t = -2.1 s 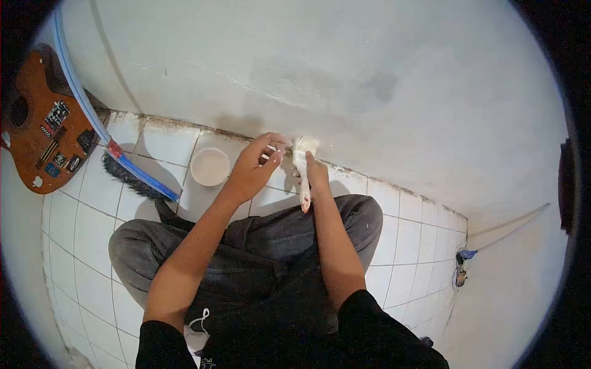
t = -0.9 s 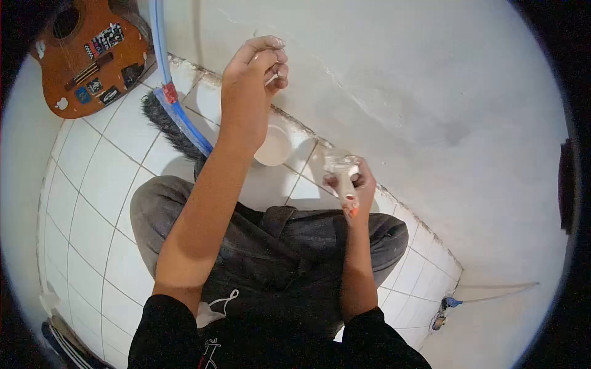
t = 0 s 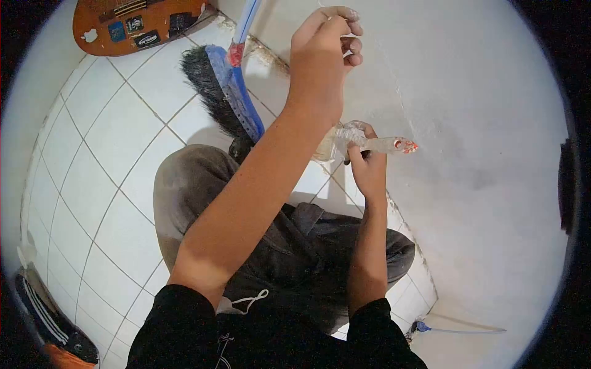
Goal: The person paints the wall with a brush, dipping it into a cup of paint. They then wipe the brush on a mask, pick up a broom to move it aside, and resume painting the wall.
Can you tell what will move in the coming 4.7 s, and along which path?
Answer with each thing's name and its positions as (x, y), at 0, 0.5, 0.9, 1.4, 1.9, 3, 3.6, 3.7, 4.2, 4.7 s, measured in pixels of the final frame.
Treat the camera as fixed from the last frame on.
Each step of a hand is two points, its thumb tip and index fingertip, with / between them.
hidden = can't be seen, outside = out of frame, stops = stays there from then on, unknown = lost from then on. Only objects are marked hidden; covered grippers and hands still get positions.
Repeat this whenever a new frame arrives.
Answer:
white paintbrush with orange-tipped handle: (360, 144) (357, 141) (365, 143) (359, 140) (380, 154) (442, 217) (424, 204) (426, 204) (415, 207) (405, 201)
left hand: (345, 23)/(353, 20) (345, 25)/(351, 21) (331, 17)/(333, 12) (340, 24)/(341, 19) (329, 20)/(334, 17) (354, 49)/(350, 53) (351, 47)/(350, 53) (353, 47)/(352, 54) (351, 48)/(348, 50) (354, 54)/(352, 51)
right hand: (350, 146)/(350, 130) (347, 143)/(347, 128) (365, 141)/(364, 126) (351, 141)/(350, 128) (389, 152)/(379, 137) (439, 224)/(460, 203) (436, 201)/(431, 195) (440, 202)/(435, 198) (431, 202)/(425, 197) (423, 193)/(414, 190)

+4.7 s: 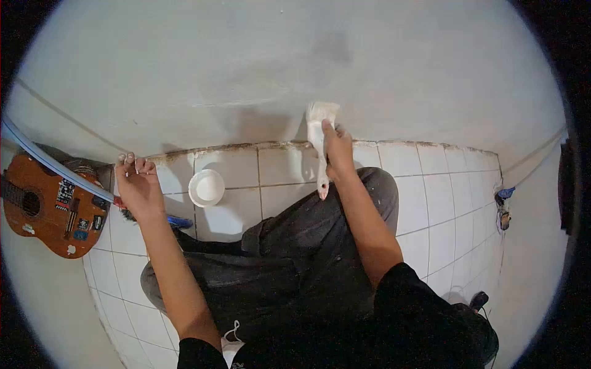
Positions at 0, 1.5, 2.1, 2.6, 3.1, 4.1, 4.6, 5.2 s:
white paintbrush with orange-tipped handle: (319, 144) (286, 178) (261, 148) (211, 154) (206, 169) (233, 138) (214, 162) (209, 169)
left hand: (125, 159)/(124, 158) (118, 164)/(117, 161) (122, 165)/(118, 159) (113, 165)/(113, 161) (126, 160)/(127, 155) stops
right hand: (325, 120)/(320, 125) (276, 166)/(277, 151) (249, 184)/(249, 154) (200, 159)/(194, 141) (194, 168)/(196, 165) (231, 119)/(225, 121) (199, 159)/(202, 155) (196, 167)/(198, 163)

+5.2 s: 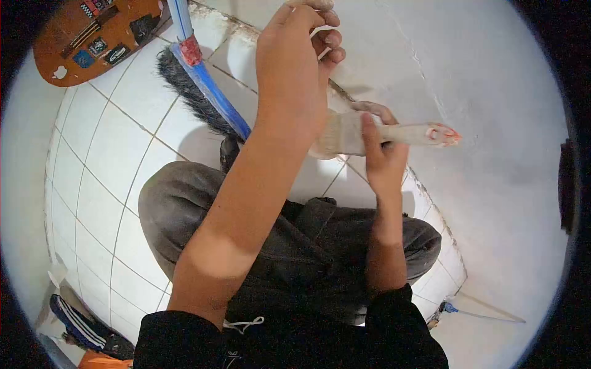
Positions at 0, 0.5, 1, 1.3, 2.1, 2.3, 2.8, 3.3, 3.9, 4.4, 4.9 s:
white paintbrush with orange-tipped handle: (374, 134) (410, 135) (469, 161) (519, 258) (430, 213) (412, 205) (411, 194) (408, 191) (407, 193) (429, 195) (413, 188)
left hand: (309, 13)/(319, 10) (305, 10)/(318, 8) (325, 15)/(322, 11) outside (271, 5)/outside (271, 5)/outside (268, 4)/outside (264, 4)/outside (268, 8)/(258, 1) (269, 9)/(260, 2) (273, 13)/(263, 7)
right hand: (364, 117)/(361, 109) (431, 121)/(419, 110) (492, 164)/(484, 129) (520, 283)/(534, 246) (437, 215)/(440, 195) (418, 206)/(424, 191) (410, 201)/(419, 183) (399, 202)/(421, 188) (403, 196)/(419, 184) (427, 193)/(443, 181) (412, 192)/(415, 181)

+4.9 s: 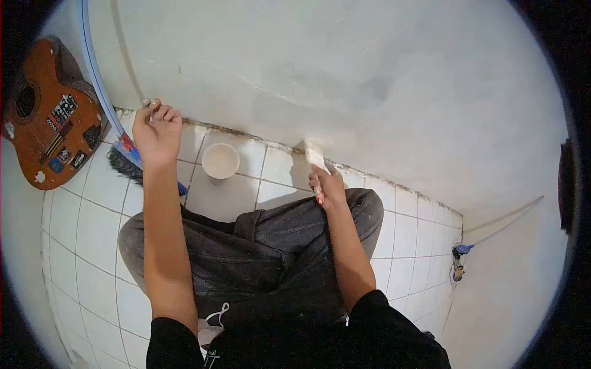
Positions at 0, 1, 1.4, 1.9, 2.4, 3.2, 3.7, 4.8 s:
white paintbrush with orange-tipped handle: (317, 166) (314, 157) (311, 161) (307, 168) (322, 163) (284, 167) (305, 161) (312, 161)
left hand: (153, 107)/(148, 106) (155, 107)/(152, 105) (157, 107)/(155, 107) (159, 107)/(156, 105) (160, 108)/(158, 107) (161, 108)/(159, 107) (161, 105)/(157, 105) (298, 169)/(293, 147)
right hand: (313, 168)/(319, 161) (313, 153)/(319, 145) (310, 163)/(321, 152) (305, 166)/(310, 161) (324, 168)/(333, 158) (297, 161)/(281, 153) (297, 161)/(305, 152) (328, 157)/(315, 161)

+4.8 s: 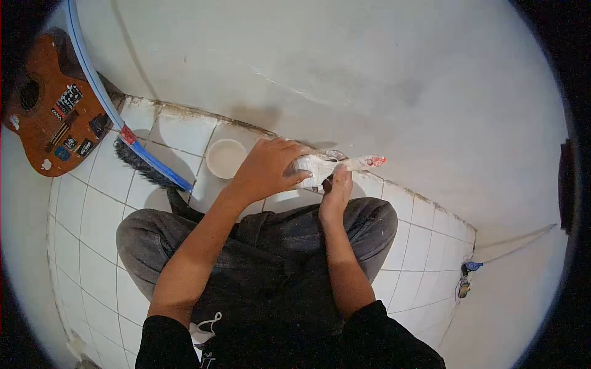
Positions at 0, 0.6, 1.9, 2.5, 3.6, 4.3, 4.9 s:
white paintbrush with orange-tipped handle: (325, 168) (319, 158) (315, 154) (316, 153) (316, 155) (263, 142) (232, 144)
left hand: (309, 176)/(306, 151) (299, 165)/(298, 149) (293, 164)/(298, 154) (297, 164)/(301, 159) (292, 161)/(294, 159) (47, 124)/(57, 111) (52, 130)/(58, 121)
right hand: (344, 164)/(330, 167) (326, 162)/(330, 151) (334, 165)/(337, 155) (328, 166)/(337, 154) (326, 164)/(320, 160) (273, 133)/(278, 121) (230, 140)/(236, 134)

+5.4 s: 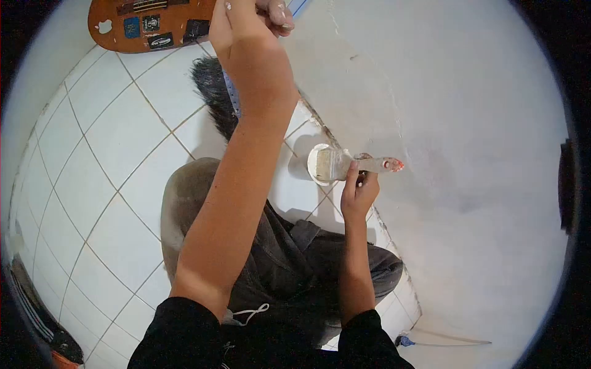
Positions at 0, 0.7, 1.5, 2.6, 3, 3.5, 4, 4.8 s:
white paintbrush with orange-tipped handle: (349, 164) (396, 195) (388, 241) (401, 234) (391, 225) (390, 239) (398, 228) (385, 226)
left hand: outside (245, 1)/(261, 7) (294, 22)/(302, 34) (285, 26)/(293, 34) (289, 27)/(296, 36) (284, 26)/(291, 33) (292, 29)/(298, 38) (293, 31)/(298, 41)
right hand: (352, 163)/(357, 158) (414, 203)/(406, 197) (390, 247)/(386, 240) (399, 238)/(407, 234) (392, 227)/(397, 226) (393, 243)/(395, 236) (397, 229)/(405, 228) (386, 227)/(390, 223)

